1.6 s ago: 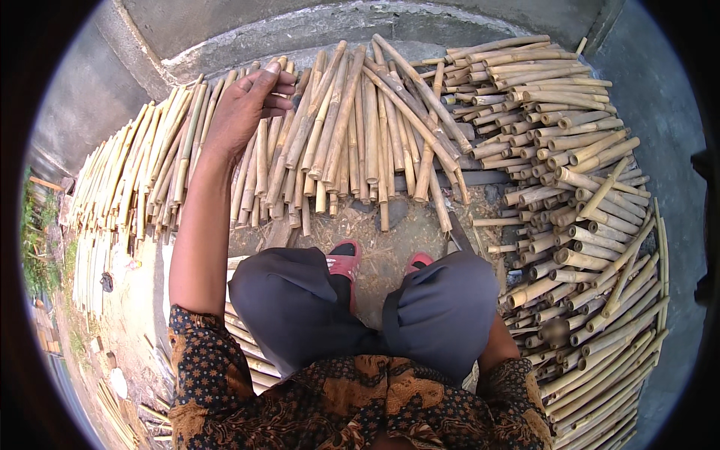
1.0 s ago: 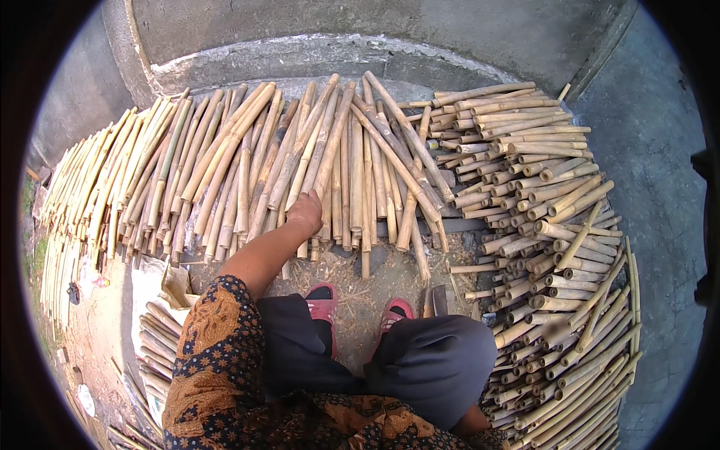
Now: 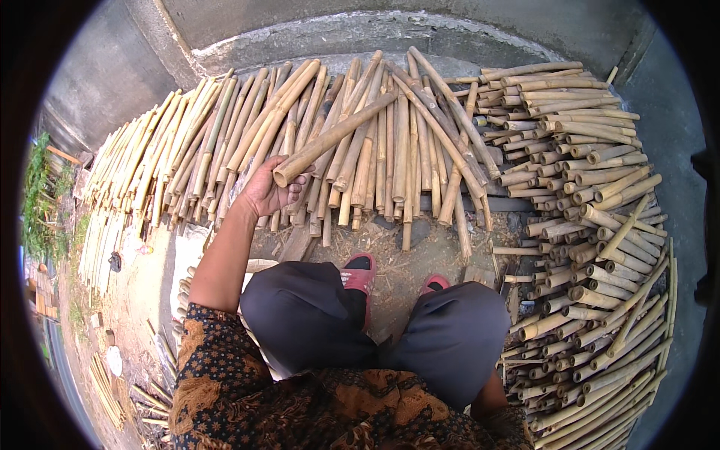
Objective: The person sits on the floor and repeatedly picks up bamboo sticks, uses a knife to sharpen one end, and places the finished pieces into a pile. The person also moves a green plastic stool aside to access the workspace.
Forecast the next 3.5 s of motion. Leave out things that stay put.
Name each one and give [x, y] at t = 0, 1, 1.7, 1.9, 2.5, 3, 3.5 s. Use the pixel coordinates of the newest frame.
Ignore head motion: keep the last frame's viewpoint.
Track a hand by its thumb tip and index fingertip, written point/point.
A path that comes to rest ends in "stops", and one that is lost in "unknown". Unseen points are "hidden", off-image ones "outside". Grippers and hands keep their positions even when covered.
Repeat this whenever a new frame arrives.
thick tan bamboo stick: [336, 133] [316, 134] [386, 169] [395, 174] [316, 171] [215, 325] [237, 345]
left hand: [286, 153]/[310, 167] [168, 179]/[193, 168] [205, 110]/[225, 117] [226, 109]/[246, 112] [294, 163]/[292, 157] [194, 304]/[190, 312] [225, 333]/[216, 341]

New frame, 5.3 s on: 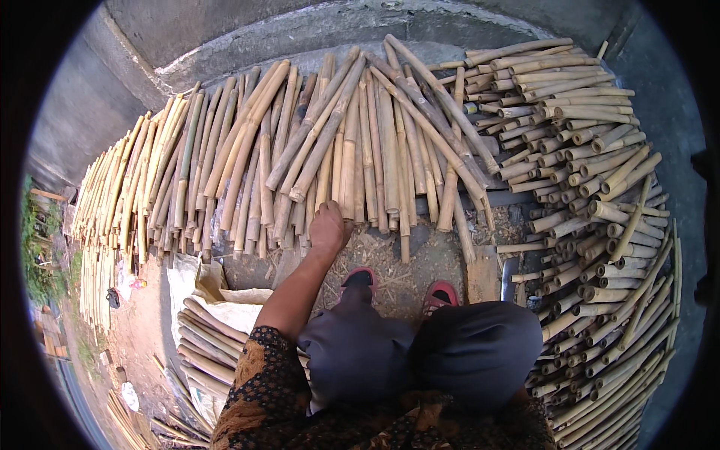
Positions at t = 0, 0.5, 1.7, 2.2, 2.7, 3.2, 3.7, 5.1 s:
tan bamboo stick with a middle node: [349, 155] [349, 153] [259, 140] [254, 146] [289, 118] [428, 164] [462, 198] [460, 252]
large knife with an orange handle: [509, 280] [509, 280] hidden hidden [548, 355] [623, 278] [572, 260] [498, 261]
left hand: [353, 225]/[333, 206] [354, 212]/[333, 205] [52, 127]/[131, 42] unknown
right hand: [482, 335]/[488, 335] [482, 332]/[488, 331] [488, 340]/[492, 337] [529, 352]/[532, 347] [579, 387]/[582, 372] [621, 356]/[630, 340] [521, 330]/[529, 321] [464, 307]/[469, 305]

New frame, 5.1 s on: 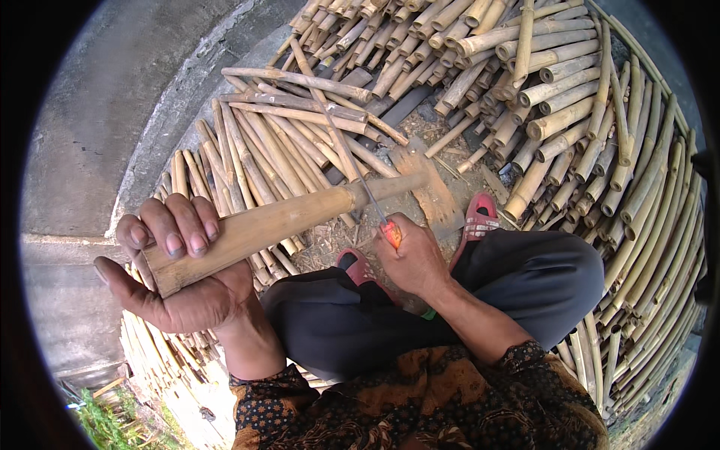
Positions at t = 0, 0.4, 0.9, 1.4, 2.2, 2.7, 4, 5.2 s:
tan bamboo stick with a middle node: [295, 215] [294, 220] [293, 224] [295, 222] [292, 213] [298, 221] [208, 232] [353, 422]
large knife with an orange handle: [362, 186] [379, 171] [299, 196] [365, 182] [320, 181] [377, 186] [398, 172] [347, 208]
left hand: [98, 273]/[147, 258] [99, 294]/[143, 250] [98, 255]/[148, 262] [100, 235]/[143, 242] [103, 231]/[143, 209] [104, 229]/[143, 224] [202, 236]/[206, 227] [328, 423]/[332, 424]
right hand: [368, 245]/[381, 238] [381, 236]/[394, 234] [369, 258]/[382, 247] [382, 251]/[394, 243] [379, 249]/[391, 245] [387, 246]/[399, 240] [416, 222]/[420, 228] [378, 243]/[385, 247]

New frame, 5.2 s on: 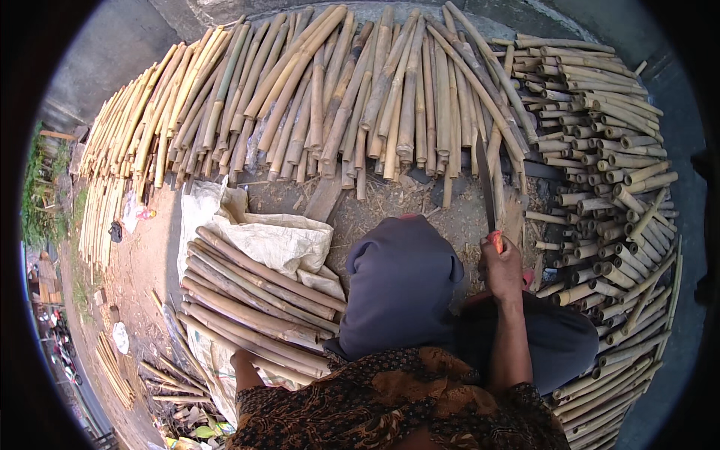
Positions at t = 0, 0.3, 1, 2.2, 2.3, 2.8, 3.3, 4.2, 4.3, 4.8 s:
yellowish bamboo stick: [394, 96] [394, 96] [387, 69] [485, 149] [485, 153] [492, 164] [508, 161] [524, 158] [509, 163] [521, 167]
large knife with an orange handle: [488, 197] [502, 195] [523, 208] [506, 208] [503, 196] [511, 223] [537, 205] [526, 239] [535, 229] [547, 200]
left hand: [231, 338]/[231, 342] [238, 249]/[233, 248] [333, 99]/[327, 105] [509, 6]/[495, 18] outside/[516, 28] [511, 18]/[526, 53] [555, 24]/[560, 68] [578, 30]/[585, 73] [551, 15]/[565, 60] [584, 37]/[581, 97]
right hand: [484, 240]/[484, 248] [489, 238]/[489, 247] [505, 249]/[501, 256] [492, 242]/[492, 247] [490, 241]/[491, 245] [496, 251]/[495, 256] [514, 249]/[509, 255] [508, 256]/[505, 264] [512, 255]/[508, 263] [521, 252]/[519, 258]

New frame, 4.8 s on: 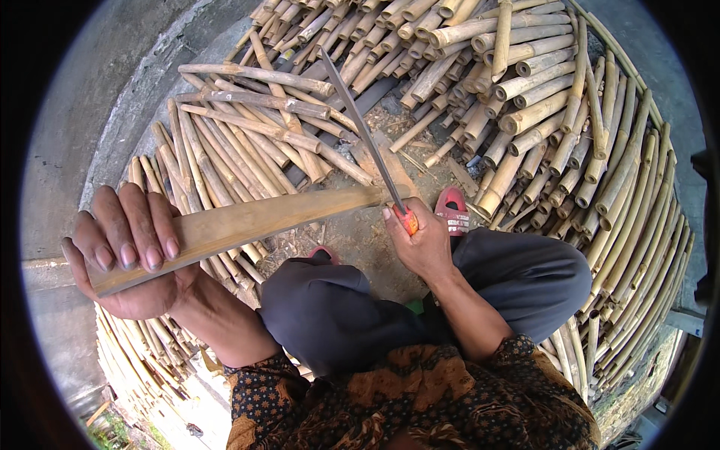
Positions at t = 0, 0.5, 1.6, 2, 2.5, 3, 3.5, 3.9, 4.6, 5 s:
yellowish bamboo stick: [250, 222] [249, 222] [242, 222] [244, 217] [251, 209] [256, 218] [260, 227] [259, 227] [255, 195] [249, 157]
large knife with an orange handle: [369, 144] [379, 145] [393, 173] [392, 171] [366, 161] [384, 184] [352, 187] [379, 195] [393, 182] [401, 164]
left hand: [63, 242]/[109, 271] [68, 242]/[117, 276] [67, 238]/[116, 274] [67, 229]/[112, 260] [74, 223]/[100, 237] [75, 264]/[106, 252] [79, 278]/[110, 250] [87, 259]/[113, 250] [128, 252]/[145, 143] [312, 178]/[314, 169]
right hand: [389, 220]/[399, 220] [394, 222]/[402, 222] [396, 217]/[404, 220] [392, 212]/[403, 221] [385, 221]/[393, 226] [382, 225]/[390, 225] [381, 235]/[386, 229] [385, 231]/[391, 226] [399, 224]/[405, 225] [405, 211]/[411, 220]

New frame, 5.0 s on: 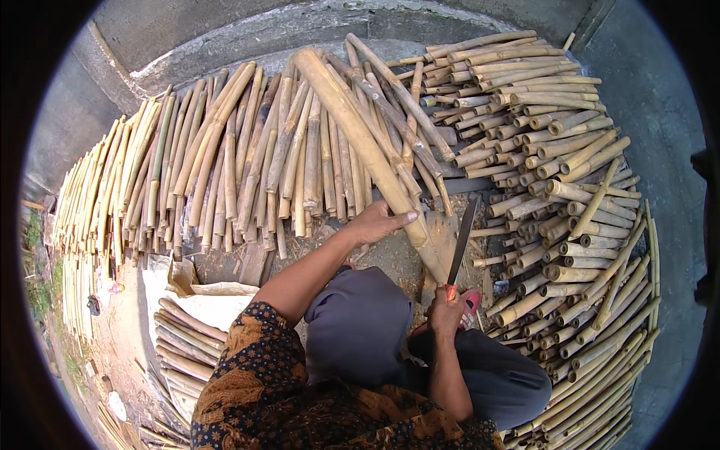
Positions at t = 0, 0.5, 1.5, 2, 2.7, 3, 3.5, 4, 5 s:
yellowish bamboo stick: [374, 157] [167, 318] hidden hidden hidden hidden hidden hidden hidden
mottled grey-brown bamboo stick: [388, 109] [388, 109] [388, 109] [387, 107] [355, 128] [356, 129] [350, 123] [350, 123] hidden
slender light-brown bamboo stick: [376, 130] [376, 130] [376, 130] [368, 117] [372, 104] [370, 104] [370, 104] [370, 104] hidden
pale greyish bamboo stick: [404, 93] [404, 93] [404, 93] [404, 93] [404, 93] [404, 93] [404, 93] [403, 117] [399, 155]
large knife with an orange handle: [460, 250] [438, 241] [439, 250] [461, 251] [456, 254] [455, 254] [449, 250] [462, 255] [481, 232]
left hand: [412, 214]/[408, 207] [159, 299]/[163, 307] [186, 295]/[181, 291] [439, 192]/[442, 173] [376, 167]/[354, 150] [358, 147]/[358, 153] [424, 137]/[415, 141] [424, 138]/[424, 143] [428, 92]/[425, 97]
right hand: [440, 285]/[437, 294] [424, 281]/[423, 291] [418, 276]/[412, 284] [435, 283]/[429, 289] [433, 282]/[429, 285] [432, 281]/[428, 287] [425, 279]/[422, 288] [435, 285]/[432, 290] [444, 280]/[445, 285]

